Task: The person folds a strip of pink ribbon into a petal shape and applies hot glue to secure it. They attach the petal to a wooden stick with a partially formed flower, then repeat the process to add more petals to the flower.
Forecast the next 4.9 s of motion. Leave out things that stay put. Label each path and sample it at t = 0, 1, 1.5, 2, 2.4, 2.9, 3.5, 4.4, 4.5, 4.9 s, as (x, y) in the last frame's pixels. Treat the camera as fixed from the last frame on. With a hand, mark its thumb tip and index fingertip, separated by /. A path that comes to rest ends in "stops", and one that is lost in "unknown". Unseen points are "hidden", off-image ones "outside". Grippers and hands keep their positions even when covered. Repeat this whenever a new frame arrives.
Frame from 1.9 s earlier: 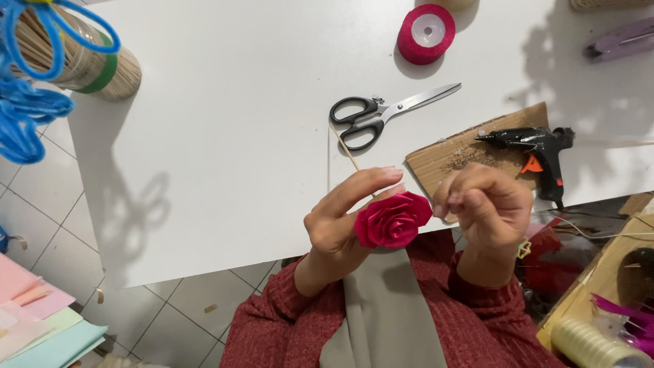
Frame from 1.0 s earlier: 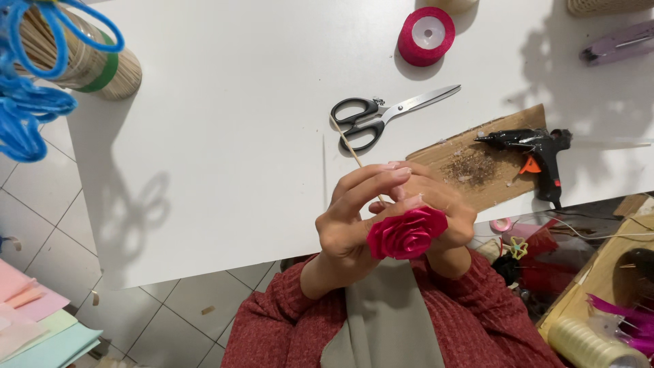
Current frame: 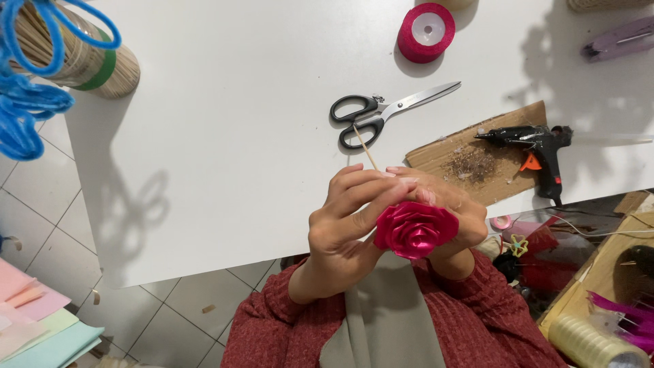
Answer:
pink ribbon rose on a wooden stick: (415, 229) (414, 232) (407, 231) (435, 211) (441, 198) (412, 185) (402, 176) (374, 196) (373, 193) (377, 190)
left hand: (401, 224)/(402, 190) (388, 220)/(400, 220) (374, 208)/(399, 199) (326, 214)/(308, 168) (345, 209)/(335, 202) (342, 198)/(353, 204) (357, 175)/(346, 141) (390, 220)/(403, 174) (392, 220)/(395, 158) (398, 222)/(380, 141)
right hand: (417, 203)/(405, 188) (401, 217)/(390, 201) (399, 217)/(389, 202) (513, 228)/(405, 193) (458, 225)/(409, 190) (391, 170)/(391, 169) (381, 165)/(382, 158) (365, 178)/(364, 171) stops

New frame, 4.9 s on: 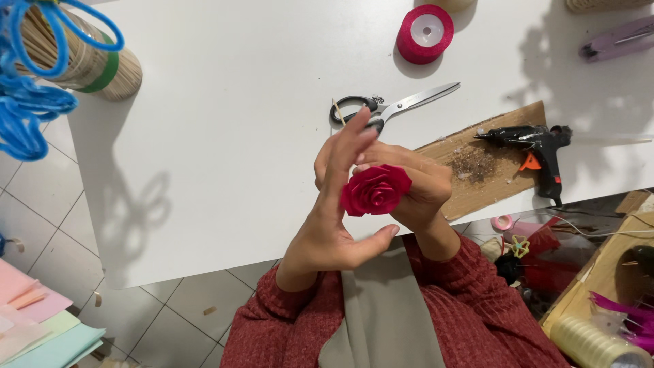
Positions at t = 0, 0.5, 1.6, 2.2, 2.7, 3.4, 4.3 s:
pink ribbon rose on a wooden stick: (375, 190) (370, 191) (388, 190) (373, 196) (379, 193) (323, 155) (314, 135)
left hand: (395, 222)/(377, 141) (400, 226)/(381, 151) (398, 253)/(349, 133) (382, 194)/(369, 202) (382, 186)/(361, 148) (315, 141)/(312, 133) (301, 145)/(293, 108)
right hand: (365, 178)/(364, 171) (360, 175)/(362, 171) (366, 178)/(366, 166) (354, 181)/(355, 169) (361, 188)/(360, 174) (441, 180)/(432, 185) (518, 213)/(507, 218)

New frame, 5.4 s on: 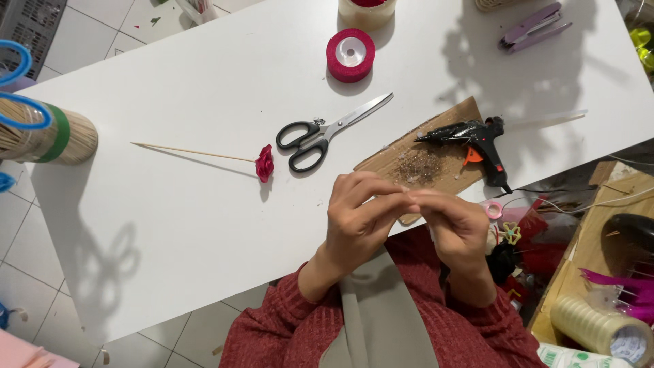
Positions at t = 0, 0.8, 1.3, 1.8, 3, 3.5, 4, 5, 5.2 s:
short strip of pink ribbon: hidden hidden hidden hidden (389, 208) (383, 206) (381, 188) (449, 227) (452, 231)
black hot glue gun: (474, 141) (474, 141) (474, 141) (474, 141) (474, 141) (485, 144) (474, 142) (518, 176) (508, 178)
left hand: (418, 203)/(414, 199) (382, 238)/(381, 220) (302, 219)/(307, 215) (304, 221)/(297, 217) (364, 246)/(360, 219) (382, 200)/(381, 195) (381, 186)/(375, 176) (447, 228)/(447, 231) (454, 242)/(454, 233)
right hand: (417, 204)/(411, 203) (395, 263)/(376, 237) (405, 99)/(389, 82) (376, 3)/outside (391, 216)/(407, 206) (482, 168)/(494, 149) (483, 166)/(498, 152) (472, 224)/(482, 198) (460, 219)/(478, 200)

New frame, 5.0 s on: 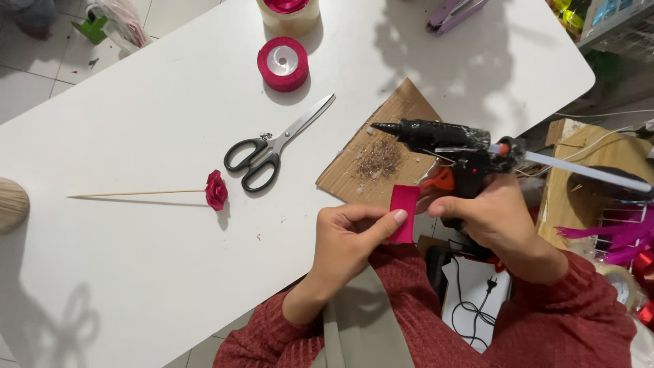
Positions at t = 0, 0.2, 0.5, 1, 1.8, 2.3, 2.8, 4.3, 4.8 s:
short strip of pink ribbon: (403, 214) (408, 217) (391, 210) (381, 216) (382, 213) (370, 203) (369, 203) (376, 220) (382, 237)
black hot glue gun: (458, 149) (450, 153) (471, 172) (485, 230) (474, 220) (476, 234) (467, 228) (411, 121) (411, 121)
left hand: (401, 215)/(402, 218) (409, 227)/(409, 219) (383, 208)/(387, 216) (377, 216)/(376, 233) (377, 216)/(375, 233) (363, 204)/(363, 224) (363, 205)/(362, 227) (371, 220)/(366, 238) (380, 234)/(381, 236)
right hand: (426, 206)/(432, 178) (414, 203)/(429, 180) (466, 204)/(442, 184) (466, 257)/(470, 222) (456, 244)/(461, 219) (475, 266)/(468, 241) (465, 256)/(461, 237) (398, 201)/(382, 182) (388, 216)/(376, 209)

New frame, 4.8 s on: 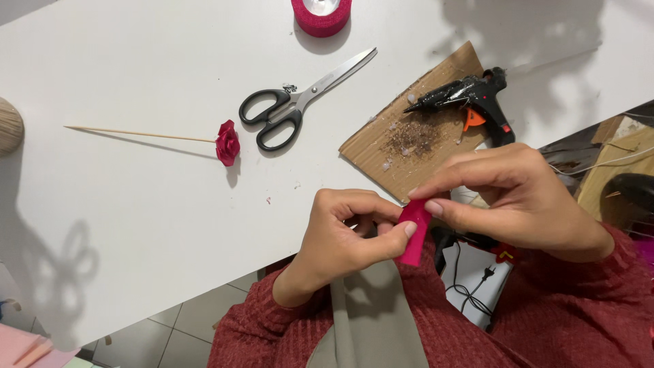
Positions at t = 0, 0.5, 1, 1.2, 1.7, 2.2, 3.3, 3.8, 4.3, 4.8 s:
short strip of pink ribbon: (413, 231) (414, 249) (415, 254) (413, 242) (418, 217) (420, 227) (399, 186) (397, 186) (391, 185) (391, 187)
left hand: (409, 226)/(410, 229) (414, 232)/(421, 233) (415, 230)/(420, 238) (408, 224)/(415, 233) (413, 219)/(416, 220) (414, 217)/(414, 224) (391, 197)/(385, 225) (404, 209)/(401, 189) (395, 198)/(394, 194) (394, 206)/(395, 199)
right hand: (426, 211)/(412, 199) (438, 218)/(425, 227) (441, 220)/(422, 227) (456, 229)/(427, 211) (416, 212)/(429, 211) (416, 196)/(426, 203) (422, 208)/(432, 197) (408, 192)/(429, 189) (409, 200)/(427, 172) (404, 199)/(441, 163)

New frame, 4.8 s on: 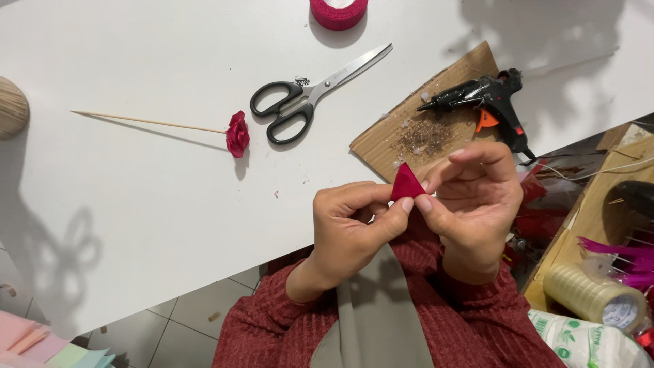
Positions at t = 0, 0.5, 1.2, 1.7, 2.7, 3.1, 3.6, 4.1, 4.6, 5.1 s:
short strip of pink ribbon: (406, 184) (393, 173) (400, 184) (395, 183) (421, 173) (386, 160) (374, 160) (386, 169) (408, 180) (412, 183)
black hot glue gun: (486, 99) (486, 99) (486, 99) (486, 99) (486, 99) (486, 99) (487, 98) (480, 128) (521, 204) (517, 200)
glue-stained cardboard piece: (429, 127) (429, 127) (429, 127) (429, 127) (429, 127) (429, 127) (429, 127) (438, 120) (442, 117) (442, 117)
left hand: (408, 203)/(409, 197) (396, 188)/(397, 190) (384, 186)/(387, 172) (382, 176)/(382, 174) (391, 211)/(401, 160) (386, 171)/(386, 159) (366, 166)/(363, 157) (378, 174)/(379, 162) (399, 186)/(403, 172) (403, 188)/(406, 175)
right hand: (418, 196)/(459, 161) (446, 242)/(450, 223) (416, 191)/(418, 189) (410, 199)/(411, 190) (432, 188)/(433, 194) (431, 194)/(442, 158) (483, 132)/(507, 106) (494, 171)/(519, 135) (503, 230)/(503, 200) (500, 223)/(504, 206)

